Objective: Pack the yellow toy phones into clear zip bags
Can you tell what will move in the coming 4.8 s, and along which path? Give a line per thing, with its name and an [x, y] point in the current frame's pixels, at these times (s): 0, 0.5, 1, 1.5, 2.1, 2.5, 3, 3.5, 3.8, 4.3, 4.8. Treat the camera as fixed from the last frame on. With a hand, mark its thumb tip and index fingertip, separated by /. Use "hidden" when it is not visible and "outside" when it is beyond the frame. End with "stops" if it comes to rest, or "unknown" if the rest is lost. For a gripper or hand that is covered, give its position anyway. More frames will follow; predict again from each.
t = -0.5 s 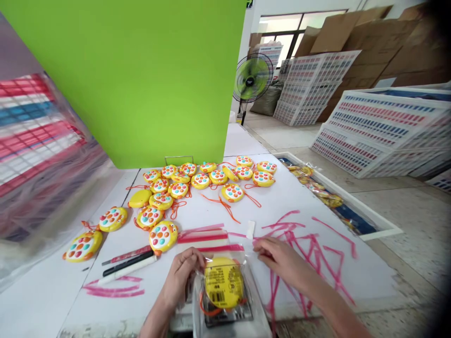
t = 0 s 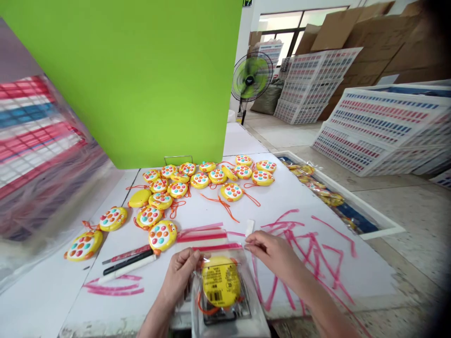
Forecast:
yellow toy phone: [221, 282] [221, 283] [219, 285] [221, 289] [315, 171] hidden hidden hidden hidden hidden hidden
clear plastic bag: [222, 285] [221, 286] [220, 288] [223, 292] [312, 171] hidden hidden hidden hidden hidden hidden
yellow toy phone: [163, 235] [163, 235] [163, 235] [163, 235] [163, 235] [163, 235] [160, 238] [185, 224] [244, 236] [255, 258] [225, 237]
left hand: [200, 252]/[206, 263] [201, 253]/[205, 264] [199, 253]/[201, 266] [202, 254]/[205, 265] [202, 253]/[209, 261] [202, 253]/[208, 262] [206, 261]/[204, 278] [208, 261]/[208, 276] [215, 260]/[216, 260] [217, 259]/[218, 257] [222, 263]/[224, 265]
right hand: [249, 246]/[248, 247] [271, 234]/[263, 234] [237, 250]/[241, 265] [243, 256]/[242, 268] [294, 223]/[283, 215] [274, 234]/[262, 230] [173, 249]/[161, 235] [185, 237]/[175, 218] [244, 226]/[239, 217] [256, 238]/[246, 236] [229, 232]/[226, 222]

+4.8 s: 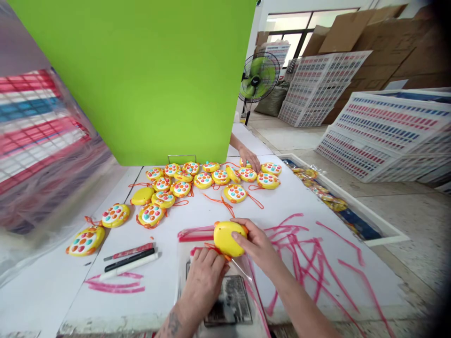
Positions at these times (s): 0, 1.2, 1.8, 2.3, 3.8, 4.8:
yellow toy phone: [230, 238] [221, 286] [227, 288] [229, 290] [229, 281] [338, 169]
clear plastic bag: [225, 293] [223, 285] [228, 289] [229, 289] [229, 288] [338, 170]
left hand: [225, 265]/[227, 266] [206, 251]/[205, 242] [212, 253]/[216, 250] [212, 255]/[218, 251] [206, 261]/[209, 265] [220, 260]/[221, 262]
right hand: [234, 234]/[231, 223] [235, 238]/[225, 224] [229, 248]/[217, 236] [258, 231]/[253, 221] [251, 256]/[247, 257] [318, 209]/[314, 198]

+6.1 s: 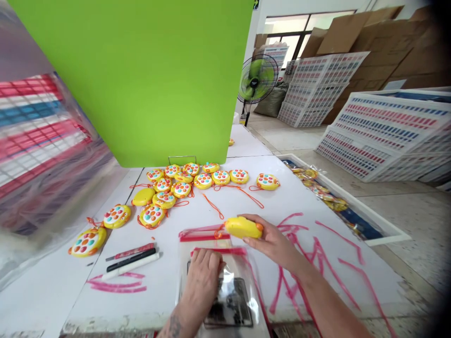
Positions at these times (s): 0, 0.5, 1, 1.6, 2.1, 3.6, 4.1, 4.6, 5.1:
yellow toy phone: [243, 227] [231, 239] [228, 268] [228, 268] [233, 298] [243, 297] stops
clear plastic bag: [228, 294] [228, 295] [230, 290] [230, 291] [234, 299] [241, 292] stops
pink peel-off strip: hidden hidden hidden hidden [226, 248] [243, 238] [235, 257] hidden hidden
left hand: [217, 261]/[221, 261] [223, 264]/[226, 265] [217, 260]/[221, 260] [218, 259]/[222, 261] [218, 258]/[221, 260] [222, 261]/[227, 255] [223, 265]/[231, 255] stops
right hand: [245, 239]/[239, 219] [237, 246]/[230, 225] [235, 243]/[228, 231] [247, 245]/[241, 240] [243, 244]/[233, 234] [255, 234]/[252, 231] [231, 260]/[232, 257] stops

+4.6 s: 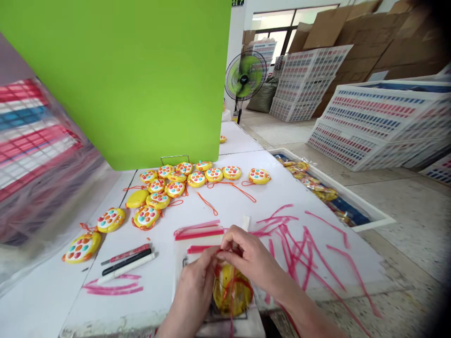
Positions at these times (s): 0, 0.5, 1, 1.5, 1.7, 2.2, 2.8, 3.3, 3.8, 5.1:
yellow toy phone: [232, 290] [232, 290] [232, 290] [233, 290] [233, 290] [232, 290] [227, 286] [222, 278] [222, 281] [327, 162]
clear plastic bag: [232, 286] [232, 286] [232, 286] [233, 287] [233, 287] [232, 287] [227, 284] [226, 282] [224, 283] [324, 164]
left hand: [216, 260]/[224, 250] [215, 259]/[223, 250] [215, 260]/[225, 250] [216, 260]/[224, 250] [215, 260]/[223, 251] [216, 260]/[224, 250] [205, 251]/[211, 245] [202, 248]/[205, 245] [204, 253]/[207, 253] [210, 250]/[212, 259]
right hand: [222, 254]/[226, 252] [222, 253]/[225, 252] [223, 254]/[225, 252] [222, 253]/[226, 252] [222, 254]/[226, 253] [223, 254]/[226, 253] [242, 243]/[248, 248] [326, 232]/[324, 230] [233, 248]/[232, 248] [340, 188]/[341, 179]

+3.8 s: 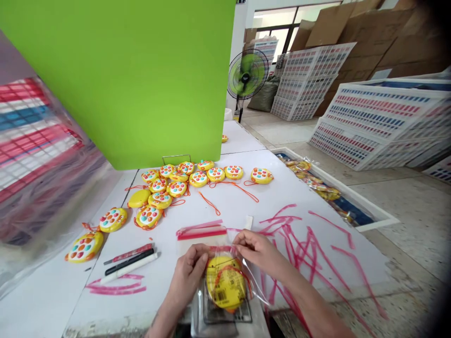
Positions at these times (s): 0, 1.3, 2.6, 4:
yellow toy phone: [225, 282] [333, 161] hidden hidden
clear plastic bag: [228, 284] [330, 163] hidden hidden
yellow toy phone: [261, 176] [261, 176] hidden [218, 248]
left hand: [207, 253]/[210, 253] [213, 250]/[215, 259] [216, 256]/[216, 259] [215, 260]/[221, 257]
right hand: [236, 248]/[236, 248] [347, 189]/[347, 179] unknown

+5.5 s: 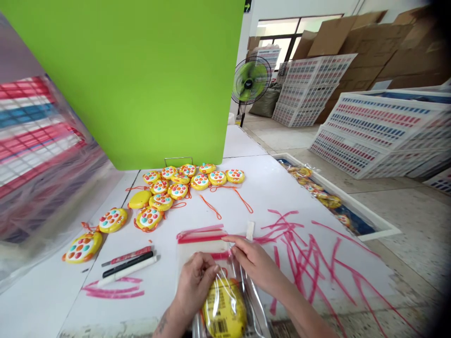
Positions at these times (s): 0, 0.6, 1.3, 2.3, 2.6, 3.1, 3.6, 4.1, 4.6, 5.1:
yellow toy phone: [224, 308] [228, 308] [229, 286] [221, 282] [222, 284] [225, 276] [228, 274] [229, 274] [224, 270] [225, 269]
clear plastic bag: [229, 299] [231, 298] [230, 281] [223, 277] [223, 278] [227, 269] [230, 267] [230, 267] [225, 270] [225, 269]
pink peel-off strip: hidden hidden [224, 241] hidden hidden [245, 215] hidden hidden hidden hidden
left hand: [215, 264]/[213, 272] [210, 260]/[210, 253] [214, 260]/[210, 237] [206, 252]/[212, 243] [207, 254]/[212, 253] [207, 252]/[212, 244] [210, 253]/[211, 242] [209, 250]/[210, 242] [202, 252]/[203, 255] [198, 249]/[199, 262]
right hand: [234, 248]/[221, 238] [232, 245]/[221, 236] [240, 239]/[230, 232] [210, 246]/[200, 238] [199, 250]/[189, 238] [257, 199]/[258, 194] [258, 218]/[256, 215] [240, 245]/[239, 247] [246, 247]/[240, 247] [245, 242]/[244, 246]

